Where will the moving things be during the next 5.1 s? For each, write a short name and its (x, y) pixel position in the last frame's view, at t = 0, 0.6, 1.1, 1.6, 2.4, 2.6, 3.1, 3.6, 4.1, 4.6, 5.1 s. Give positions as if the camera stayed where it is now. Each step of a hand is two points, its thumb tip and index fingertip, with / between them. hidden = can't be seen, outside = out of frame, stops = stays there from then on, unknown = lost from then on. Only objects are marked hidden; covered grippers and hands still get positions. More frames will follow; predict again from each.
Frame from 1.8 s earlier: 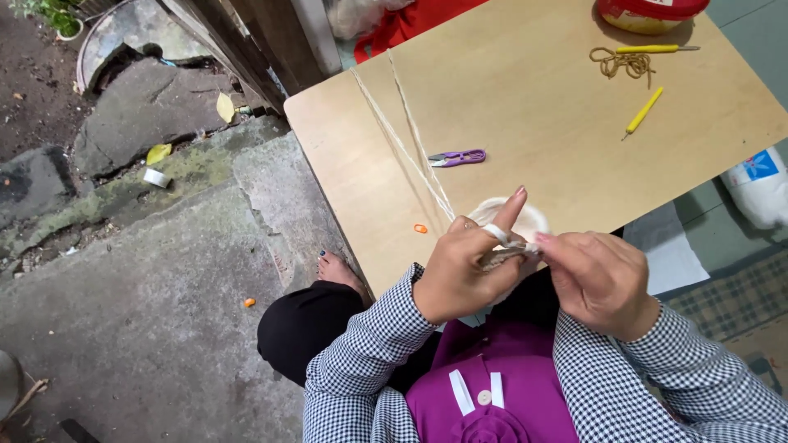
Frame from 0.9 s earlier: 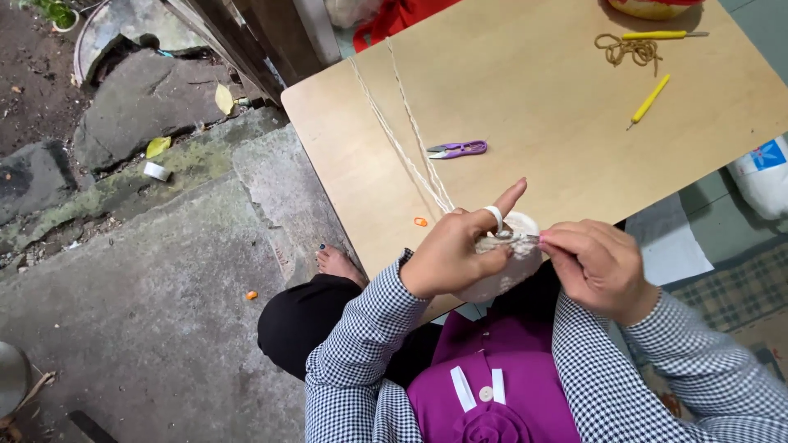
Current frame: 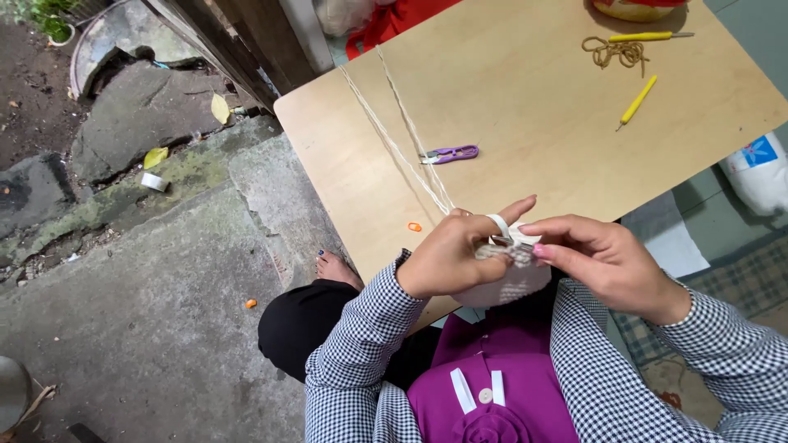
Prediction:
white crocheted basket with working yarn: (512, 271) (479, 216) (469, 215) (478, 230) (491, 203) (510, 240) (506, 259) (514, 266) (516, 267) stops
pink-handled crochet hook: (539, 250) (531, 245) (533, 240) (532, 232) (532, 234) (540, 242) (547, 239) (559, 245) (557, 250) (566, 248) (571, 251)
left hand: (496, 264)/(508, 255) (493, 252)/(506, 218) (494, 241)/(503, 210) (493, 241)/(488, 230) (535, 244)/(524, 218) (520, 251)/(531, 235) (504, 250)/(514, 235) (499, 256)/(492, 249) (502, 260)/(496, 248) (501, 259)/(536, 196) (508, 263)/(499, 251)
right hand: (541, 254)/(520, 231) (563, 248)/(520, 241) (547, 250)/(504, 234) (532, 238)/(509, 228) (540, 241)/(525, 221) (540, 250)/(516, 242) (557, 244)/(551, 234) (574, 250)/(559, 241) (568, 257)/(557, 242) (576, 254)/(562, 247) (583, 255)/(563, 246)

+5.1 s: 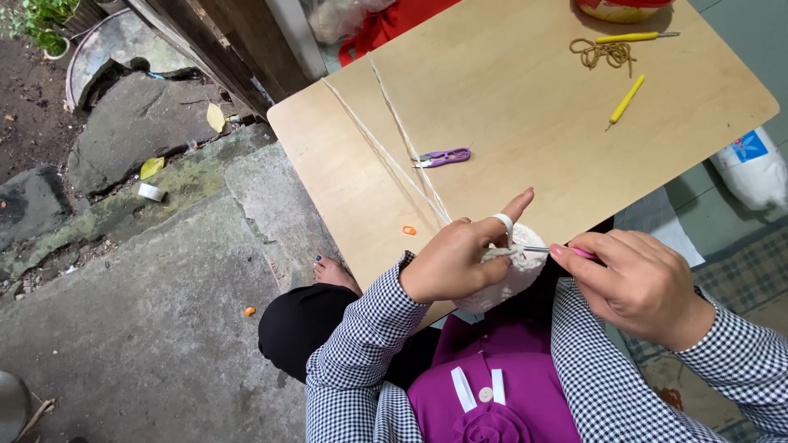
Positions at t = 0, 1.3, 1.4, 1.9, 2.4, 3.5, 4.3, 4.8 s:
white crocheted basket with working yarn: (511, 271) (508, 280) (507, 279) (454, 222) (471, 217) (481, 225) (484, 243) (489, 269)
pink-handled crochet hook: (561, 251) (547, 249) (538, 249) (528, 244) (503, 234) (508, 234) (513, 241) (530, 243)
left hand: (500, 265)/(491, 253) (508, 267)/(508, 263) (508, 270)/(524, 254) (477, 253)/(483, 244) (493, 240)/(480, 232) (497, 244)/(500, 202) (490, 241)/(497, 229) (485, 260)/(468, 257)
right hand: (573, 254)/(553, 247) (549, 258)/(527, 232) (545, 261)/(517, 234) (541, 249)/(503, 243) (511, 234)/(516, 220) (514, 242)/(496, 223) (513, 245)/(543, 211) (546, 248)/(529, 241)

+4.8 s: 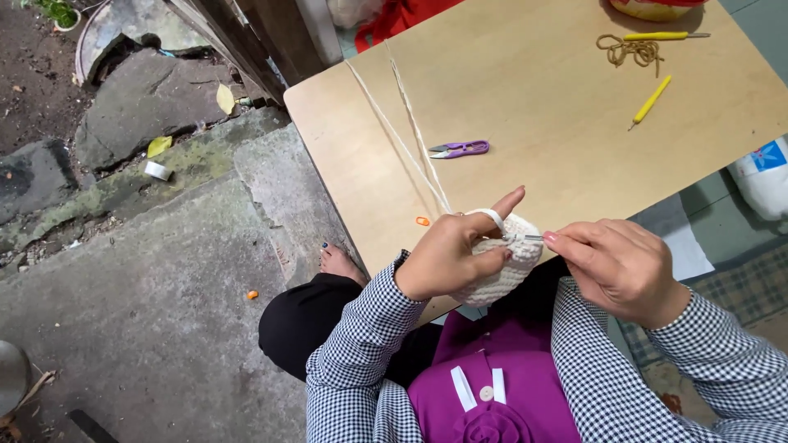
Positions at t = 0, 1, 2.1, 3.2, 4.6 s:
white crocheted basket with working yarn: (505, 263) (504, 262) (484, 216) (503, 205) (517, 259)
pink-handled crochet hook: (549, 239) (554, 249) (554, 242) (549, 250) (573, 249)
left hand: (501, 254)/(484, 250) (502, 258)/(487, 252) (499, 246)/(520, 208) (517, 254)/(517, 255) (502, 267)/(509, 256)
right hand: (565, 245)/(549, 237) (558, 255)/(537, 233) (566, 251)/(525, 236) (554, 251)/(530, 229) (595, 256)/(570, 246)

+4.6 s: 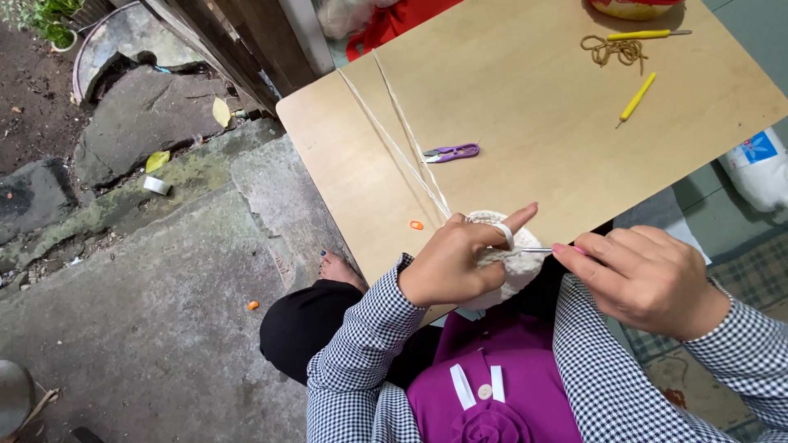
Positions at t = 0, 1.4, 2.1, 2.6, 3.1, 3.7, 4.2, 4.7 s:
white crocheted basket with working yarn: (507, 261) (508, 276) (470, 220) (460, 216) (463, 223) (465, 220) (489, 252) (491, 258)
pink-handled crochet hook: (561, 250) (554, 257) (545, 247) (517, 231) (542, 241) (523, 235) (533, 244) (554, 253)
left hand: (493, 270)/(500, 259) (494, 269)/(528, 249) (492, 256)/(511, 217) (500, 236)/(501, 215) (489, 248)/(488, 240) (516, 247)/(513, 187) (495, 264)/(485, 258) (485, 274)/(490, 268)
right hand: (583, 256)/(559, 246) (557, 264)/(535, 240) (570, 254)/(519, 244) (523, 232)/(524, 217) (543, 252)/(531, 246) (531, 241)/(515, 213) (540, 250)/(534, 238) (574, 259)/(550, 249)

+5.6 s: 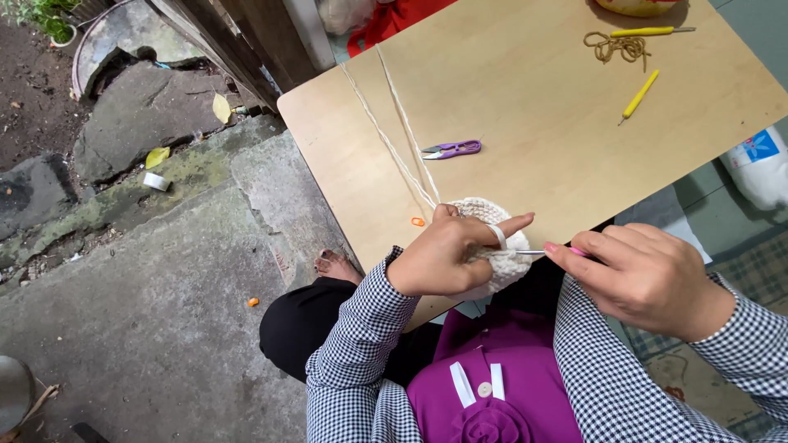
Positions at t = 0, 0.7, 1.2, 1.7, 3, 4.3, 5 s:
white crocheted basket with working yarn: (492, 249) (492, 247) (494, 250) (493, 247) (467, 220) (486, 240) (485, 247)
pink-handled crochet hook: (559, 252) (556, 249) (554, 255) (540, 252) (524, 234) (544, 240) (554, 253)
left hand: (477, 266)/(528, 239) (474, 266)/(518, 245) (479, 268)/(478, 266) (503, 266)/(494, 267) (500, 247)/(491, 236) (504, 257)/(494, 249) (479, 271)/(478, 259)
right hand: (566, 257)/(551, 248) (571, 251)/(544, 243) (571, 264)/(547, 247) (541, 261)/(515, 232) (524, 237)/(521, 227) (547, 246)/(547, 234) (582, 255)/(554, 249)

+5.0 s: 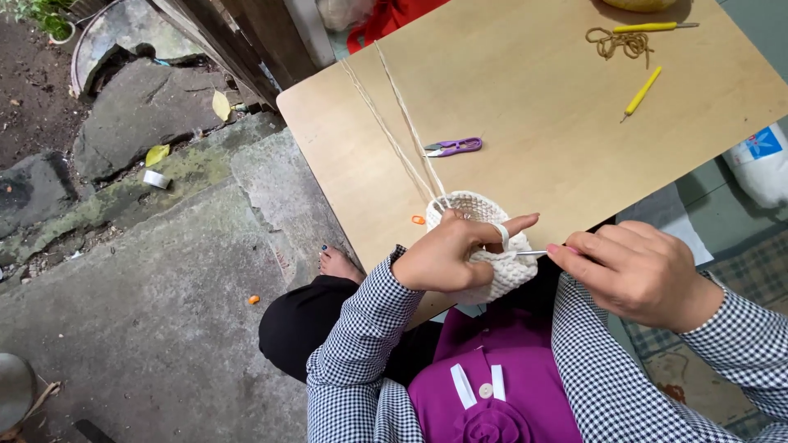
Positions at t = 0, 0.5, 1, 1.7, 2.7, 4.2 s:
white crocheted basket with working yarn: (485, 246) (489, 241) (488, 245) (487, 245) (462, 213) (478, 219)
pink-handled crochet hook: (554, 252) (571, 262) (561, 247) (549, 254) (521, 233) (513, 237)
left hand: (478, 270)/(478, 258) (527, 273)/(541, 223) (500, 268)/(542, 234) (501, 264)/(524, 247) (498, 241)/(518, 207) (504, 249)/(516, 233)
right hand: (582, 255)/(554, 249) (574, 267)/(559, 261) (580, 250)/(557, 245) (552, 259)/(532, 237) (559, 249)/(520, 231) (518, 251)/(503, 231)

